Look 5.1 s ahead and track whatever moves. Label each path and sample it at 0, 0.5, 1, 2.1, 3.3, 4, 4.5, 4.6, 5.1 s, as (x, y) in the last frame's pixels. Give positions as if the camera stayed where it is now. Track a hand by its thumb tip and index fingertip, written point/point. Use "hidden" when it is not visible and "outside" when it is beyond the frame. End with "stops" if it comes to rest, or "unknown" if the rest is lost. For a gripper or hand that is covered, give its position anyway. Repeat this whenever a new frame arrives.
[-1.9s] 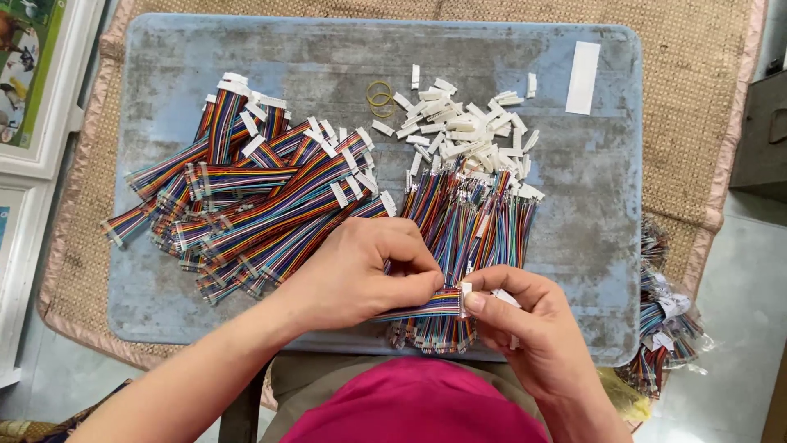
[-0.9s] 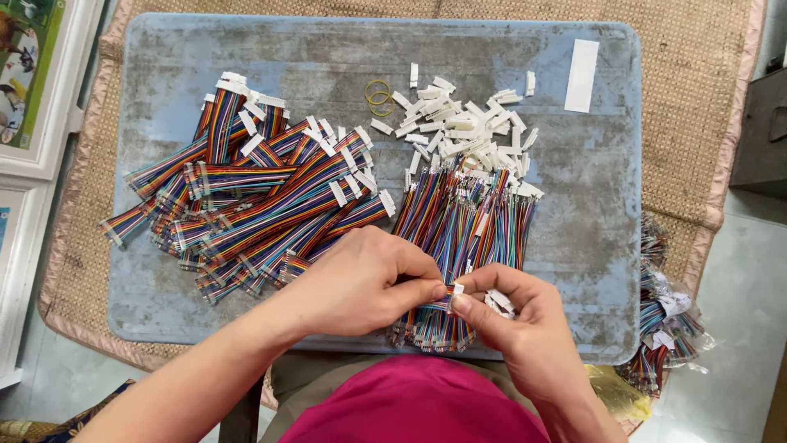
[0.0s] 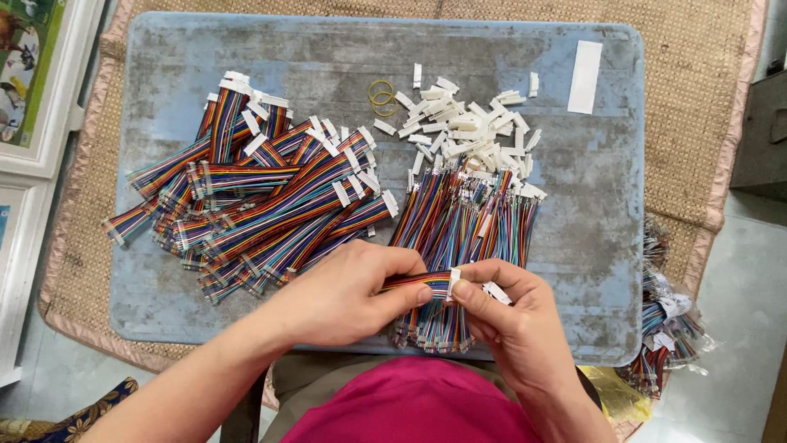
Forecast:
rainbow ribbon cable: (403, 284) (306, 198) (261, 176) stops
rainbow ribbon cable: hidden hidden (412, 248) (425, 225) (425, 344) (412, 346) (416, 345) (406, 347) (433, 310)
left hand: (430, 294)/(403, 302) (341, 193)/(338, 179) (395, 276)/(375, 300) (407, 242)/(431, 234) (494, 315)/(488, 329) (476, 310)/(445, 329) (478, 306)/(473, 327) (473, 304)/(477, 322) (470, 297)/(471, 313)
right hand: (457, 285)/(462, 285) (504, 249)/(484, 247) (440, 294)/(414, 321) outside (486, 272)/(465, 273) (503, 274)/(477, 325) (485, 278)/(460, 277) (484, 276)/(458, 279) (487, 280)/(461, 272)

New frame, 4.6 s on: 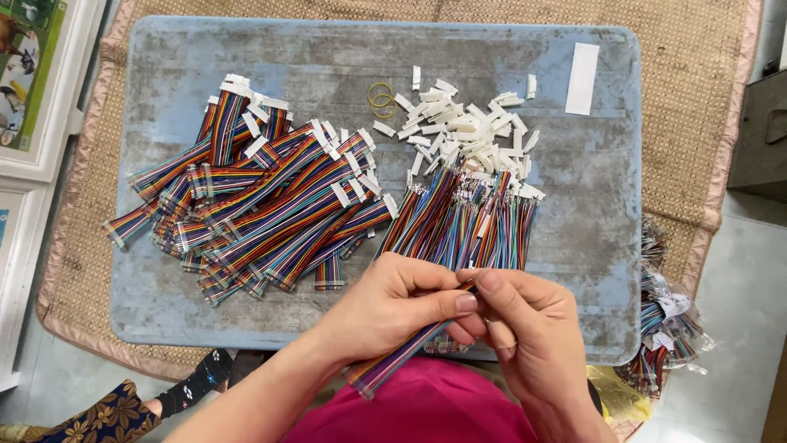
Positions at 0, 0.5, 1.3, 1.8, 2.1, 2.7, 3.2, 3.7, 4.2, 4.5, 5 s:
rainbow ribbon cable: (408, 347) (434, 310) (440, 289) (440, 311) (442, 318) (383, 337) (391, 328) (393, 326) (386, 328) (391, 316) (395, 314)
white plastic connector housing: hidden hidden (476, 276) (472, 289) (460, 297) (462, 315) (464, 314) (462, 316) (461, 318) (454, 313) (453, 312)
left hand: (474, 304)/(478, 322) (471, 297)/(472, 313) (449, 292)/(452, 307) (445, 316)/(454, 326) (453, 324)/(458, 333) (439, 332)/(433, 347) (444, 327)/(432, 344) (444, 332)/(428, 345) (443, 328)/(430, 340) (443, 323)/(427, 343) (434, 316)/(416, 338)
right hand: (485, 276)/(459, 279) (487, 280)/(462, 273) (485, 284)/(468, 262) (469, 301)/(461, 272) (470, 297)/(469, 284) (467, 323)/(455, 311) (469, 321)/(457, 307) (467, 321)/(456, 305) (462, 326)/(457, 316) (454, 322)/(451, 308) (452, 317)/(449, 307)

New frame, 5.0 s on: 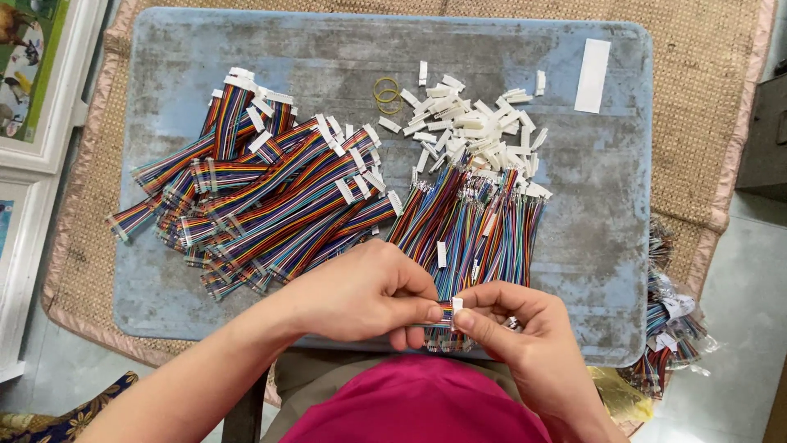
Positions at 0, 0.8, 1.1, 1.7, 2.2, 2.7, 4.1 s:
rainbow ribbon cable: (400, 313) (409, 294) (411, 296) (406, 279) (413, 277) (284, 167) (284, 167)
white plastic connector housing: (457, 311) (459, 295) (451, 294) (443, 281) (449, 279) (329, 109) (329, 109)
left hand: (440, 316)/(421, 338) (451, 302)/(434, 328) (438, 306)/(413, 324) (429, 286)/(409, 304) (433, 281)/(421, 287) (412, 277)/(387, 257) (446, 294)/(462, 283)
right hand: (457, 317)/(454, 307) (459, 299)/(456, 293) (455, 296)/(450, 293) (447, 281)/(439, 292) (452, 282)/(440, 305) (472, 266)/(448, 265) (433, 332)/(442, 362)

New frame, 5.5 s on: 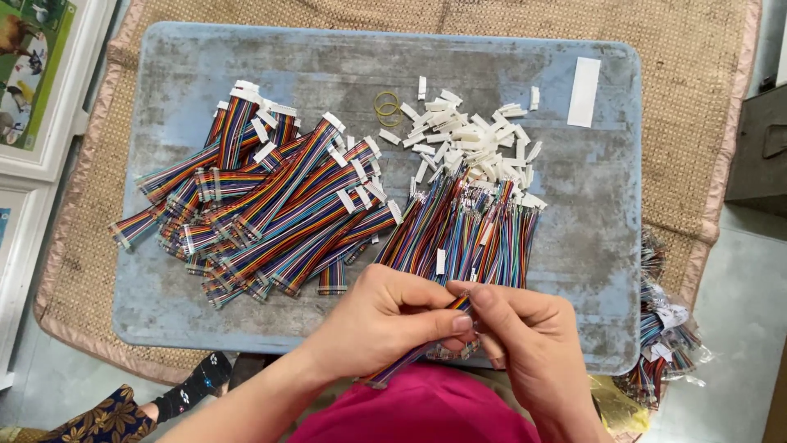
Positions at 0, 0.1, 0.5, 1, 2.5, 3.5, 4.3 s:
rainbow ribbon cable: (416, 349) (432, 321) (436, 310) (411, 343) (438, 294) (442, 307) (433, 325)
white plastic connector housing: hidden hidden hidden hidden (471, 292) (470, 300) (464, 313)
left hand: (469, 322)/(467, 338) (469, 315)/(432, 346) (460, 306)/(442, 330) (463, 310)/(460, 325) (444, 303)/(453, 309) (445, 317)/(454, 323) (440, 336)/(443, 346)
right hand: (479, 293)/(452, 288) (476, 288)/(456, 284) (480, 287)/(454, 282) (477, 290)/(451, 287) (471, 301)/(466, 270) (475, 293)/(457, 294) (471, 315)/(455, 301)

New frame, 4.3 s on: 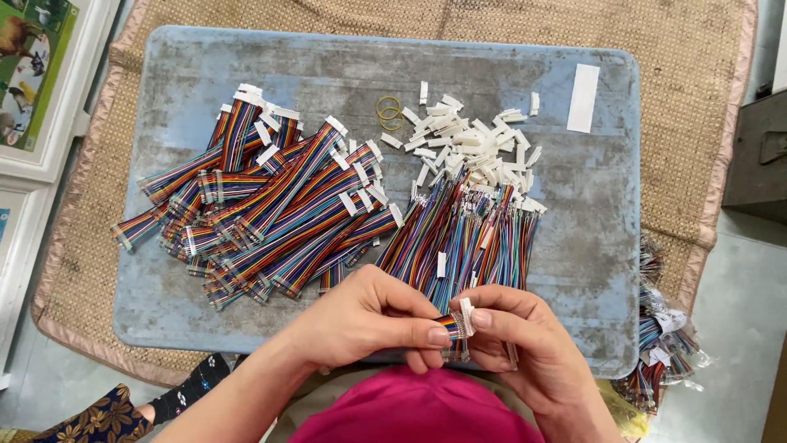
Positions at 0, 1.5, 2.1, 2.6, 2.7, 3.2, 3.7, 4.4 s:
rainbow ribbon cable: (437, 327) (440, 325) (439, 326) (437, 323) (437, 323) (437, 323) (432, 325) (374, 336)
left hand: (445, 339)/(447, 349) (447, 334)/(443, 348) (445, 334)/(443, 348) (445, 334)/(441, 347) (445, 334)/(439, 347) (445, 335)/(441, 349) (441, 336)/(438, 348) (438, 336)/(430, 345)
right hand: (474, 318)/(459, 305) (471, 321)/(454, 307) (470, 322)/(453, 308) (469, 321)/(454, 307) (468, 322)/(453, 310) (468, 322)/(453, 310) (463, 327)/(449, 310) (463, 331)/(454, 315)

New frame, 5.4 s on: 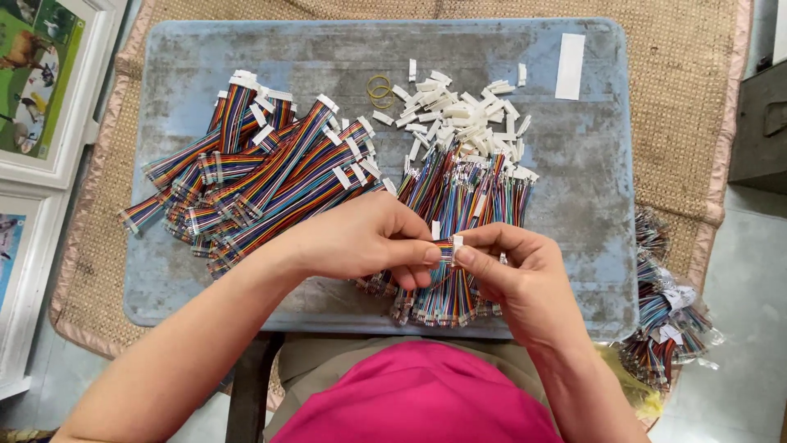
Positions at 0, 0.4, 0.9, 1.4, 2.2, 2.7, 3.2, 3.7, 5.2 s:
rainbow ribbon cable: (393, 253) (398, 272) (410, 273) (395, 272) (388, 266) (398, 271) (403, 250) (320, 165) (287, 186)
white plastic connector housing: (457, 249) (448, 274) (451, 268) (451, 266) (443, 268) (447, 270) (450, 246) (348, 139) (337, 129)
left hand: (433, 256)/(436, 276) (428, 282)/(427, 300) (432, 280)/(422, 290) (430, 273)/(427, 288) (429, 263)/(423, 270) (429, 274)/(409, 283) (432, 253)/(417, 257) (342, 164)/(338, 134) (437, 253)/(460, 240)
right hand: (457, 252)/(456, 244) (445, 275)/(445, 261) (448, 271)/(448, 260) (451, 270)/(450, 259) (443, 272)/(447, 268) (452, 274)/(451, 267) (453, 251)/(450, 245) (518, 187)/(499, 181) (426, 266)/(429, 293)

